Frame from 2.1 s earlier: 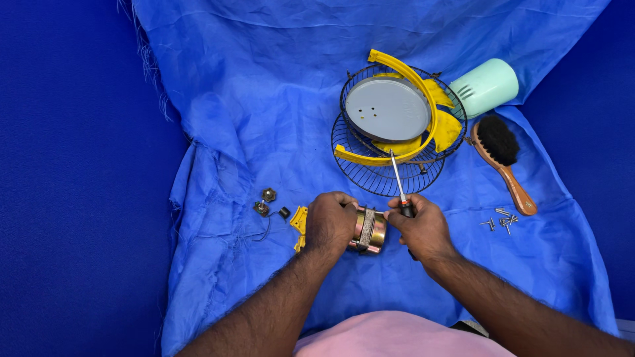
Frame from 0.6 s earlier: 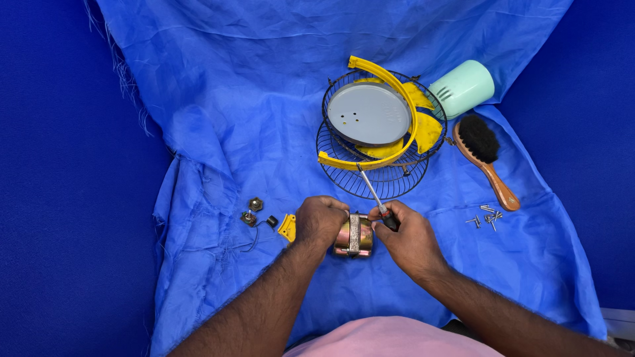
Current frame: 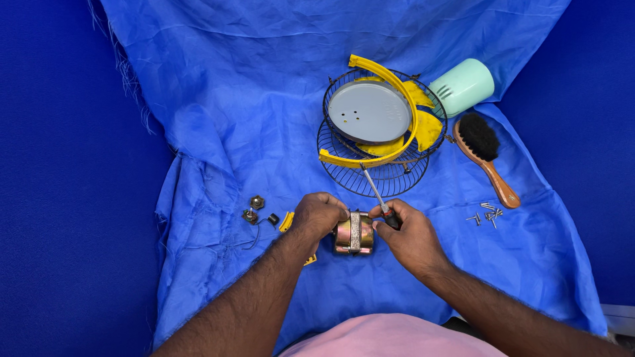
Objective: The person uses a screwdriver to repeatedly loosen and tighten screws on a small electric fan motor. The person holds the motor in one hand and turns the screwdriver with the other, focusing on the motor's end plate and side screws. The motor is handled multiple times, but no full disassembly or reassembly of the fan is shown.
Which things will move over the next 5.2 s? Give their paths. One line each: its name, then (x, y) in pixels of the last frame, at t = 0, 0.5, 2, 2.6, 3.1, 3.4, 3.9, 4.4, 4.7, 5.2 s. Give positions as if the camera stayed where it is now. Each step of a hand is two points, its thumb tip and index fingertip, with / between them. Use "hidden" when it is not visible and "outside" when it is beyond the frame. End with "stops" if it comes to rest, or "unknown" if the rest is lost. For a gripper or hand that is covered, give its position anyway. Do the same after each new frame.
screwdriver with black and red handle: (385, 209) (384, 210) (382, 211) (388, 211) (407, 212) (413, 219) (406, 217) (393, 216) (392, 221) (391, 222)
left hand: (346, 215)/(345, 215) (346, 216)/(346, 214) (343, 209)/(340, 211) (342, 211)/(338, 207) (337, 195)/(336, 197) (341, 200)/(340, 196) (337, 195)/(337, 193) (346, 207)/(345, 204) stops
right hand: (375, 225)/(375, 217) (372, 225)/(371, 218) (372, 227)/(370, 210) (377, 227)/(374, 210) (389, 221)/(391, 217) (388, 221)/(396, 232) (382, 220)/(389, 229) (374, 220)/(372, 213) (368, 226)/(368, 215) (367, 227)/(369, 216)

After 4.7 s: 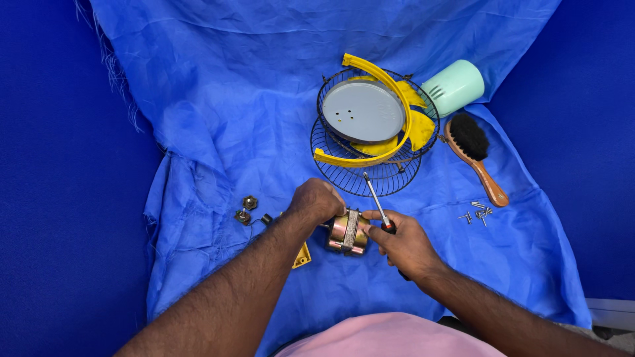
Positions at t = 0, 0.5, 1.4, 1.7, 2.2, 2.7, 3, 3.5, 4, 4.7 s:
brass-coloured fan motor: (348, 232) (348, 233) (350, 232) (354, 230) (356, 231) (357, 233) (358, 233) (357, 231) (359, 231) (364, 234)
screwdriver with black and red handle: (387, 223) (386, 225) (405, 225) (419, 240) (418, 237) (422, 238) (426, 233) (423, 230) (425, 228) (428, 230)
left hand: (343, 212)/(340, 209) (344, 211)/(342, 209) (353, 231)/(337, 203) (361, 237)/(341, 204) (363, 240)/(347, 207) (366, 242)/(349, 209) (368, 242)/(349, 209) (368, 238)/(346, 206) (367, 241)/(348, 209) (373, 243)/(355, 211)
right hand: (364, 228)/(363, 217) (362, 230)/(363, 218) (396, 238)/(401, 227) (416, 254)/(414, 239) (417, 251)/(414, 233) (427, 255)/(432, 235) (430, 248)/(431, 237) (429, 247)/(433, 231) (431, 235)/(431, 236) (437, 247)/(441, 233)

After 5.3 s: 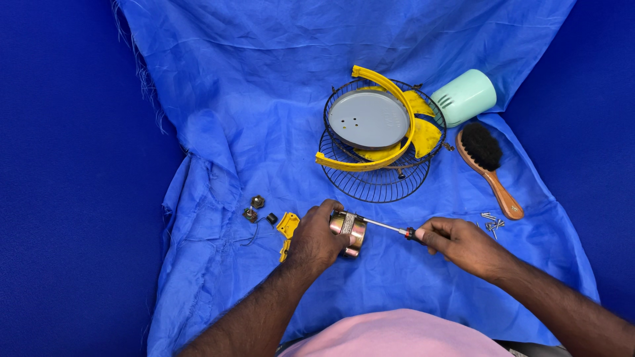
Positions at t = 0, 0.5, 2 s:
brass-coloured fan motor: (347, 232) (346, 232) (326, 209)
screwdriver with black and red handle: (410, 233) (409, 235) (437, 209)
left hand: (352, 240)/(338, 210) (349, 239)/(339, 211) (348, 233)/(313, 171)
right hand: (416, 236)/(419, 245) (417, 235)/(420, 252) (466, 219)/(474, 205)

